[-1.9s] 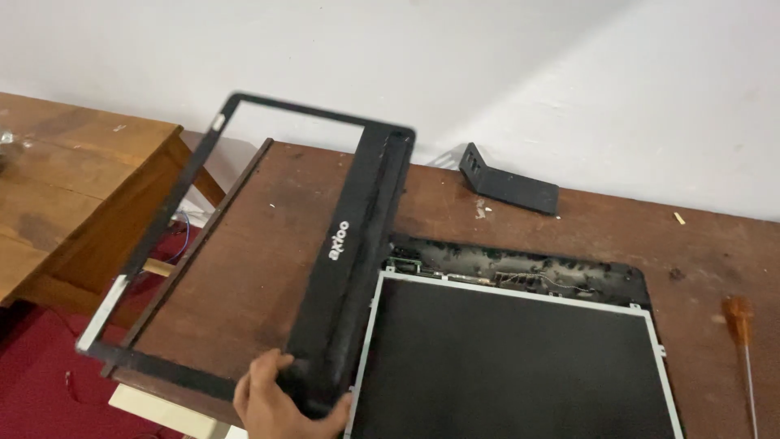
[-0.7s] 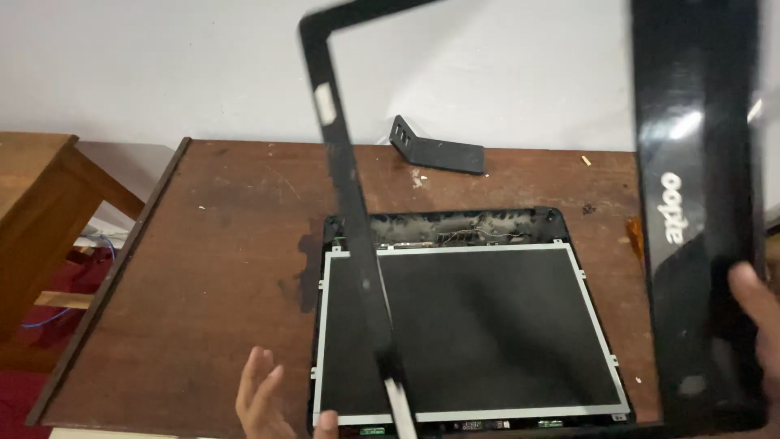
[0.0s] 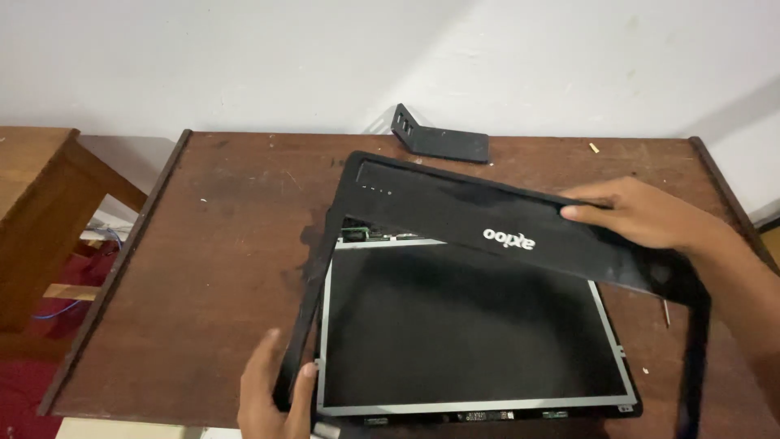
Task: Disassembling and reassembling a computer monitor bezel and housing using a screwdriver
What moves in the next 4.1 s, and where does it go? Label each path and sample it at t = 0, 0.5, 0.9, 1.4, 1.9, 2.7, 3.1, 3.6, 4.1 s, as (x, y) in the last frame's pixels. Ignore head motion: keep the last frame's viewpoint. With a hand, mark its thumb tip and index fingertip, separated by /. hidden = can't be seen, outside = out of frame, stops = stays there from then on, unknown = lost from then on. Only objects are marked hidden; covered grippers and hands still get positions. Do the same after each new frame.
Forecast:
black Axioo monitor bezel frame: (494, 317) (471, 315) (468, 313) (476, 309) (469, 307) (467, 309) (468, 306) (464, 311) (452, 312)
left hand: (313, 368)/(279, 335) (322, 373)/(305, 352) (329, 370)/(307, 353) (315, 343)/(308, 324) (324, 338)/(322, 323) (325, 341)/(316, 320) (331, 342)/(320, 323) (338, 342)/(319, 322) (342, 336)/(319, 327)
right hand: (566, 210)/(550, 203) (509, 214)/(499, 204) (584, 279)/(599, 239) (610, 263)/(620, 229) (596, 265)/(604, 233) (592, 281)/(594, 250) (589, 281)/(592, 249) (614, 279)/(637, 227) (593, 339)/(633, 277)

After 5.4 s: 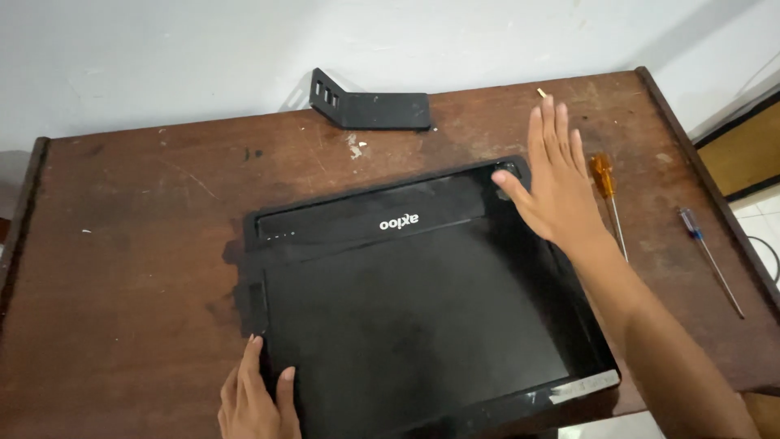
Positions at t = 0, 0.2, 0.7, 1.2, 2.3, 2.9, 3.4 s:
left hand: (287, 367)/(254, 340) (292, 368)/(257, 338) (289, 365)/(260, 336) (280, 372)/(263, 335) (277, 375)/(266, 336) (276, 379)/(269, 340) (233, 405)/(212, 370)
right hand: (493, 175)/(532, 113) (467, 193)/(491, 144) (410, 215)/(428, 159) (358, 213)/(373, 154) (274, 209)/(290, 140) (223, 251)/(230, 179) (197, 312)/(196, 237)

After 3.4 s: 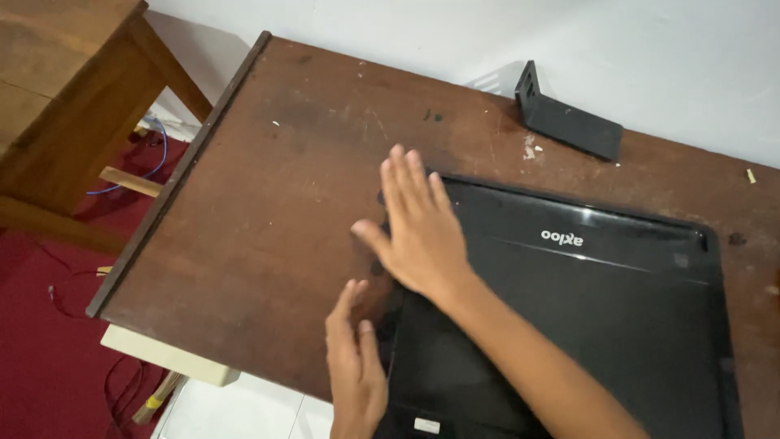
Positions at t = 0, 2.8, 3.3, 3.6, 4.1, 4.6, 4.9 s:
black Axioo monitor bezel frame: (557, 329) (550, 330) (556, 333) (569, 344) (591, 394) hidden hidden
black Axioo monitor body: (557, 329) (557, 329) (559, 334) (572, 346) (593, 411) (562, 248) (573, 231)
right hand: (357, 230)/(385, 166) outside/(637, 400) outside/(610, 428) outside outside outside outside

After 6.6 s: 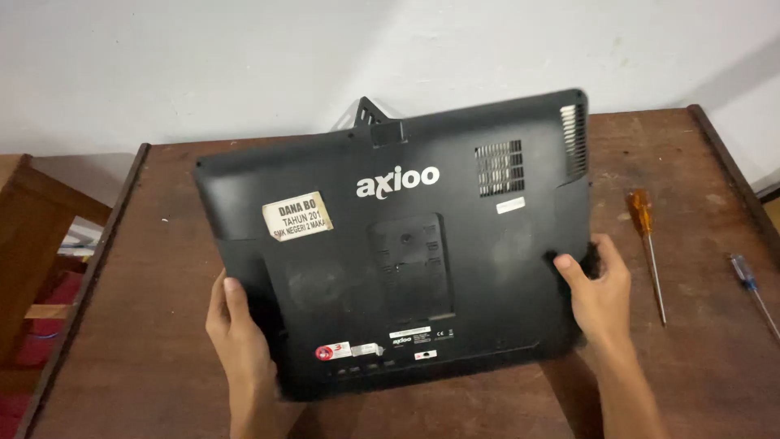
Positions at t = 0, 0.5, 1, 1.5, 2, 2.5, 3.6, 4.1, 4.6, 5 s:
black Axioo monitor body: (405, 254) (402, 286) (404, 293) (403, 297) (399, 297) (401, 295) (401, 295) (410, 290) (423, 294) (424, 292)
left hand: (226, 282)/(236, 261) (265, 286)/(274, 308) (278, 282)/(282, 305) (284, 280)/(273, 291) (283, 270)/(272, 279) (280, 272)/(276, 282) (281, 294)/(254, 274) (310, 290)/(289, 271) (309, 290)/(289, 272) (309, 292)/(296, 273)
right hand: (558, 255)/(570, 245) (526, 248)/(535, 264) (523, 247)/(552, 288) (556, 237)/(569, 233) (561, 236)/(570, 231) (512, 258)/(522, 248) (494, 262)/(505, 231) (491, 240)/(505, 205) (464, 164)/(475, 141) (460, 175)/(478, 147)

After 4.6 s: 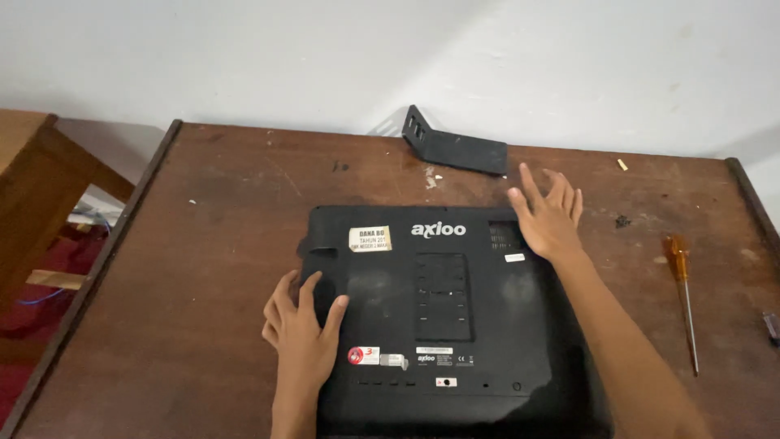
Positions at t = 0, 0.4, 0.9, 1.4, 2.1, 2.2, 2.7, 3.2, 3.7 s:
left hand: (341, 301)/(319, 278) (343, 303)/(328, 281) (345, 309)/(329, 284) (341, 308)/(338, 285) (339, 304)/(343, 296) (338, 307)/(343, 297) (341, 310)/(336, 299) (341, 303)/(336, 294) (333, 299)/(331, 292)
right hand: (512, 191)/(520, 169) (503, 201)/(522, 176) (569, 263)/(582, 235) (569, 282)/(559, 270) (581, 268)/(574, 255) (572, 270)/(564, 255) (608, 293)/(573, 264) (639, 230)/(638, 221) (630, 227)/(628, 218)

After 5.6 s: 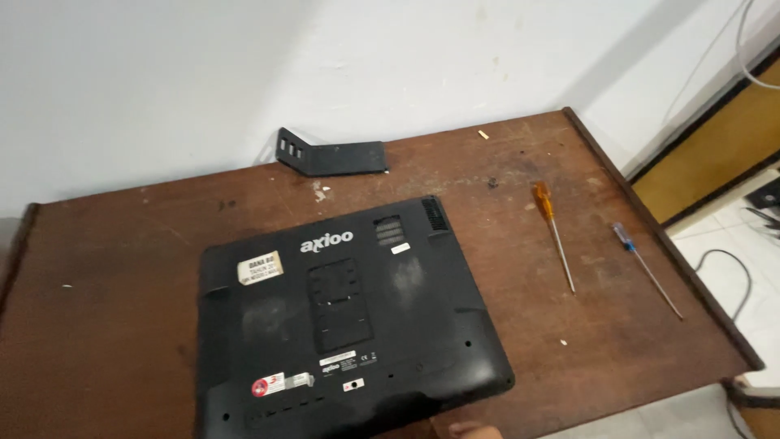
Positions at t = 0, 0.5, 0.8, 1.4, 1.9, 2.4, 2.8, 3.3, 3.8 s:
orange-handled screwdriver: (553, 228) (553, 228) (552, 227) (559, 309) (473, 353) (468, 354) (462, 361) (464, 364) (467, 365)

